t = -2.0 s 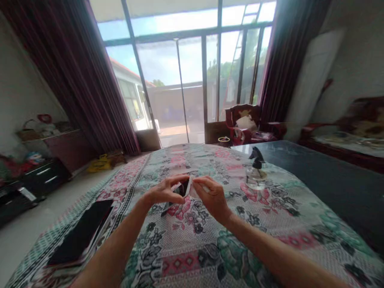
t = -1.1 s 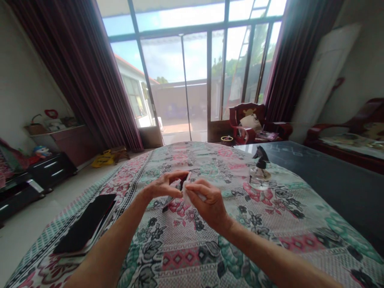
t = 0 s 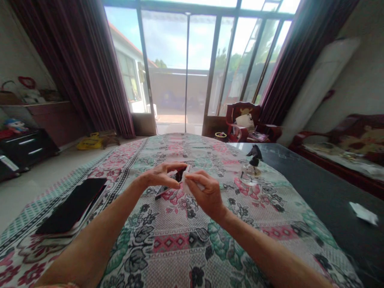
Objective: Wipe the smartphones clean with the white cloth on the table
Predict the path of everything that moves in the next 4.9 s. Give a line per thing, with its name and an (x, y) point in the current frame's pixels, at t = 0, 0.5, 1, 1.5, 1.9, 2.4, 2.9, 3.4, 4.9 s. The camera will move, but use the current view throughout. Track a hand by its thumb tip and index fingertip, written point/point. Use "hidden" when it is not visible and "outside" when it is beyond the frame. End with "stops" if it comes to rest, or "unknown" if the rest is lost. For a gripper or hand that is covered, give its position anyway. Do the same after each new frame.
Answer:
white cloth: (185, 179) (190, 177) (187, 179) (185, 181) (186, 181) (187, 180) (191, 191) (196, 202) (215, 256)
left hand: (178, 187)/(188, 168) (180, 191)/(190, 172) (181, 192)/(193, 175) (178, 187)/(187, 167) (182, 193)/(192, 177) (178, 189)/(188, 169) (182, 191)/(191, 175) (179, 188)/(181, 176) (180, 195)/(192, 174)
right hand: (189, 180)/(185, 178) (192, 177)/(188, 176) (195, 174)/(191, 173) (187, 182)/(183, 180) (195, 174)/(192, 173) (189, 180)/(184, 179) (193, 177)/(190, 176) (187, 195)/(184, 197) (199, 178)/(190, 174)

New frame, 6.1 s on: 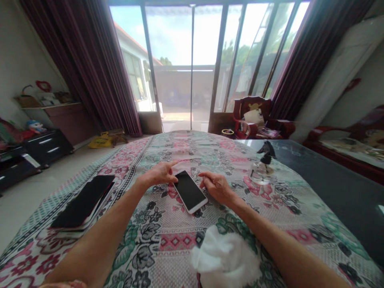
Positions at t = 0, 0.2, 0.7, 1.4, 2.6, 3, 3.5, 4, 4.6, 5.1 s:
white cloth: (225, 258) (225, 258) (225, 258) (225, 258) (221, 243) (222, 223) (223, 203) (224, 187) (204, 190) (207, 195)
left hand: (175, 182)/(178, 164) (175, 182)/(175, 166) (179, 179)/(178, 175) (179, 185)/(181, 173) stops
right hand: (205, 179)/(197, 177) (205, 179)/(197, 176) (204, 178)/(198, 176) (202, 182)/(197, 180) (209, 227)/(201, 229) (204, 172)/(197, 170) (203, 181)/(197, 185) (198, 182)/(190, 186) (193, 194)/(188, 200) (196, 202)/(188, 206)

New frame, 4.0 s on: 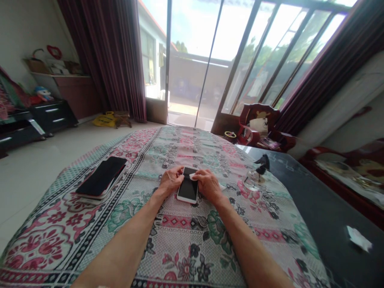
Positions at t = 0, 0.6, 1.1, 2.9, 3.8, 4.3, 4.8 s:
white smartphone: (188, 186) (188, 185) (188, 185) (219, 172) (225, 174) (224, 170) (223, 170)
white cloth: (220, 186) (202, 186) (204, 190) (215, 213) stops
right hand: (198, 179)/(191, 180) (193, 187)/(188, 192) (195, 195)/(188, 196) (228, 176)/(225, 174) (218, 178)/(225, 172) (221, 178)/(226, 169) (221, 176)/(224, 169)

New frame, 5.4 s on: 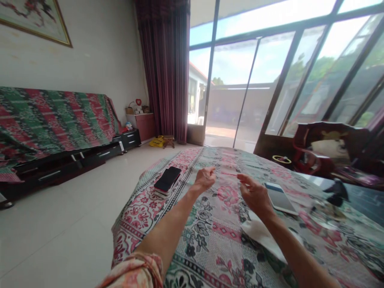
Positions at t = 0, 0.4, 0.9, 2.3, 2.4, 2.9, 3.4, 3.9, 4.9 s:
white cloth: (264, 235) (264, 235) (264, 235) (264, 235) (264, 235) (264, 235) (270, 241) (270, 237) (250, 215)
dark blue smartphone: (168, 178) (170, 176) (171, 176) (238, 193) (237, 196) (236, 196) (235, 197) (236, 195) (235, 194)
left hand: (214, 177)/(216, 170) (172, 179)/(166, 171) (170, 186)/(165, 174) (241, 203)/(230, 188) (242, 204)/(230, 188) (238, 213)/(231, 189) (233, 210)/(232, 189) (235, 210)/(234, 190) (233, 206)/(230, 187)
right hand: (243, 185)/(236, 177) (182, 188)/(180, 178) (176, 194)/(174, 180) (248, 203)/(240, 192) (255, 204)/(246, 195) (260, 215)/(256, 211) (254, 222)/(252, 212) (249, 233)/(247, 214) (244, 200)/(241, 199)

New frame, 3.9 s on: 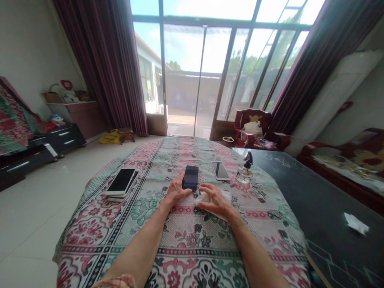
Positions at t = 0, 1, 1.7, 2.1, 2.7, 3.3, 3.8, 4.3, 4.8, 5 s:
white cloth: (213, 201) (199, 189) (204, 189) (203, 186) (207, 185) (202, 181) (208, 185) (205, 181) (209, 182) (206, 180)
right hand: (200, 204)/(198, 190) (196, 180)/(194, 180) (196, 181)/(193, 183) (187, 184)/(183, 184) (198, 183)/(194, 182) (187, 178)/(185, 178) (198, 178)/(196, 178) (191, 173)/(190, 176) (197, 172)/(197, 174) (195, 171)/(195, 174)

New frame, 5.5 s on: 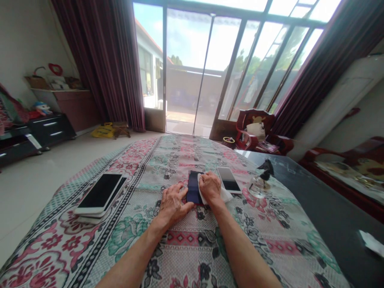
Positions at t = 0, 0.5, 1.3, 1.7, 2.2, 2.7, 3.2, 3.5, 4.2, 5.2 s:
white cloth: (215, 192) (212, 186) (214, 195) (214, 195) (206, 191) (214, 193) (214, 192) (209, 194) (217, 199) (217, 199)
dark blue smartphone: (194, 188) (195, 189) (196, 197) stops
left hand: (191, 204)/(190, 191) (192, 204)/(190, 191) (194, 216)/(192, 189) stops
right hand: (201, 177)/(200, 180) (199, 173)/(198, 174) (198, 182)/(196, 182) (200, 180)/(198, 181) (193, 181)/(189, 182) (204, 179)/(202, 180) (202, 178)/(200, 180) (197, 180)/(195, 181) (203, 184)/(201, 185) (201, 186)/(199, 187)

